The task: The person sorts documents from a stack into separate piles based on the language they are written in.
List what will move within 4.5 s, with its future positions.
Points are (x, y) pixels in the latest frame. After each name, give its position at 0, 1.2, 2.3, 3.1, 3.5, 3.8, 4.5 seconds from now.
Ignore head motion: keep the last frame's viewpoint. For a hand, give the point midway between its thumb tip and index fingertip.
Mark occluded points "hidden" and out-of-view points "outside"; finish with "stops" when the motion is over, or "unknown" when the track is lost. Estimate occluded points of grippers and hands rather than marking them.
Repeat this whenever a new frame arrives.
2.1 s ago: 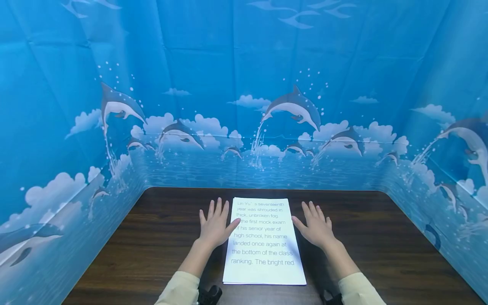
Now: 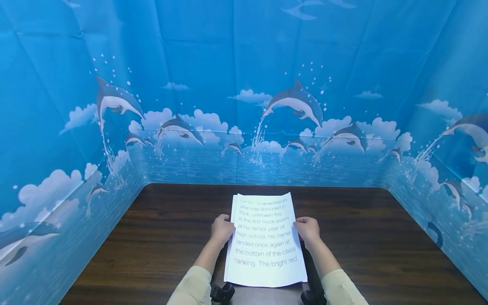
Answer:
white sheet with English text: (265, 237) (250, 219) (203, 216) (191, 232) (193, 236) (193, 239) (186, 235)
left hand: (224, 222) (211, 211) (162, 214) (150, 228) (151, 231) (151, 231) (144, 230)
right hand: (290, 222) (279, 209) (234, 212) (222, 228) (221, 232) (220, 232) (214, 232)

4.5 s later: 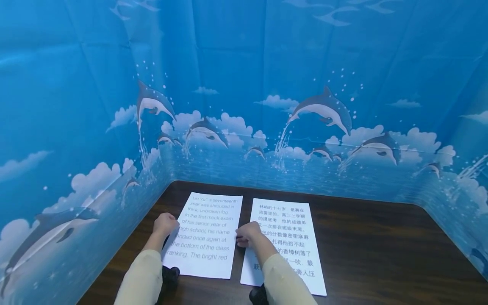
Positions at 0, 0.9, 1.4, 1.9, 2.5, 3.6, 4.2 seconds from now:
left hand: (168, 224) (200, 200) (226, 193) (237, 199) (240, 218) (244, 222) (247, 232)
right hand: (233, 233) (268, 203) (303, 196) (318, 210) (313, 225) (313, 226) (309, 236)

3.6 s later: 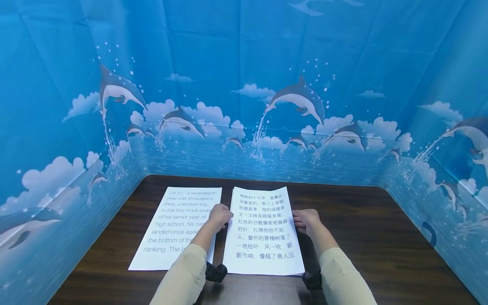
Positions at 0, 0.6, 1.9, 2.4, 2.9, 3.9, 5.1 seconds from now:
white sheet with Chinese text: (262, 230) (263, 233) (292, 202) (314, 195) (331, 199) (340, 218) (337, 236)
left hand: (224, 214) (227, 224) (250, 194) (270, 187) (287, 191) (300, 210) (298, 228)
right hand: (291, 213) (287, 223) (318, 198) (342, 192) (360, 197) (371, 215) (365, 234)

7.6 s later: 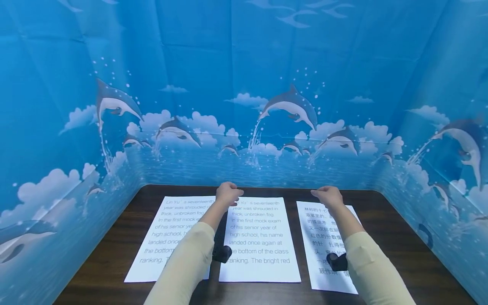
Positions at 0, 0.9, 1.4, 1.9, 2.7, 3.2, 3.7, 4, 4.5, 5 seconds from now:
white sheet with English text: (258, 236) (258, 236) (258, 236) (258, 236) (259, 237) (261, 239) (259, 223) (253, 213) (235, 203) (214, 204)
left hand: (234, 190) (217, 202) (219, 217) (220, 222) (222, 222) (223, 225) (221, 213) (214, 201) (195, 194) (173, 193)
right hand: (311, 193) (291, 202) (289, 217) (285, 223) (285, 223) (286, 229) (285, 216) (280, 206) (263, 197) (242, 197)

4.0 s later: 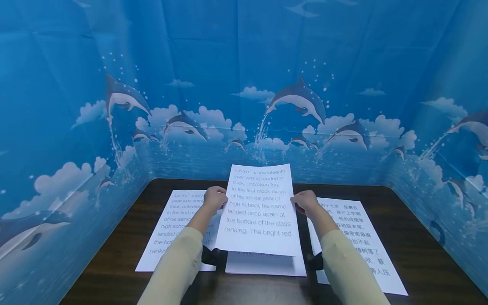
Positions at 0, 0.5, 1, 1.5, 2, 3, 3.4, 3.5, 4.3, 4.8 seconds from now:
white sheet with English text: (259, 208) (242, 198) (220, 199) (202, 204) (195, 215) (193, 232) (192, 235) (192, 236) (190, 230) (189, 227)
left hand: (221, 196) (202, 188) (181, 187) (163, 192) (155, 201) (151, 220) (151, 225) (151, 225) (149, 219) (151, 213)
right hand: (286, 201) (269, 192) (248, 192) (232, 198) (224, 209) (220, 225) (219, 228) (219, 228) (215, 221) (215, 214)

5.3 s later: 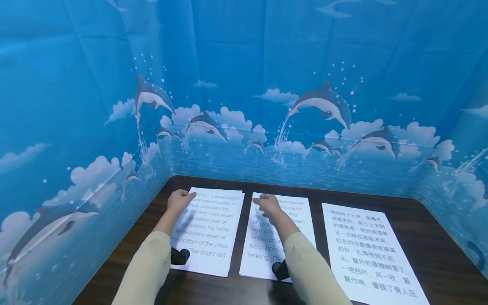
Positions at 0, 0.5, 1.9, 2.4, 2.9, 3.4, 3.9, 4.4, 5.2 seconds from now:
white sheet with English text: (279, 235) (279, 235) (279, 235) (279, 235) (281, 231) (283, 235) (284, 233) (276, 219) (254, 197)
left hand: (184, 195) (215, 185) (245, 211) (245, 215) (245, 213) (247, 218) (247, 218) (238, 206) (215, 183)
right hand: (252, 199) (276, 189) (315, 214) (312, 222) (312, 219) (310, 226) (310, 225) (304, 213) (281, 193)

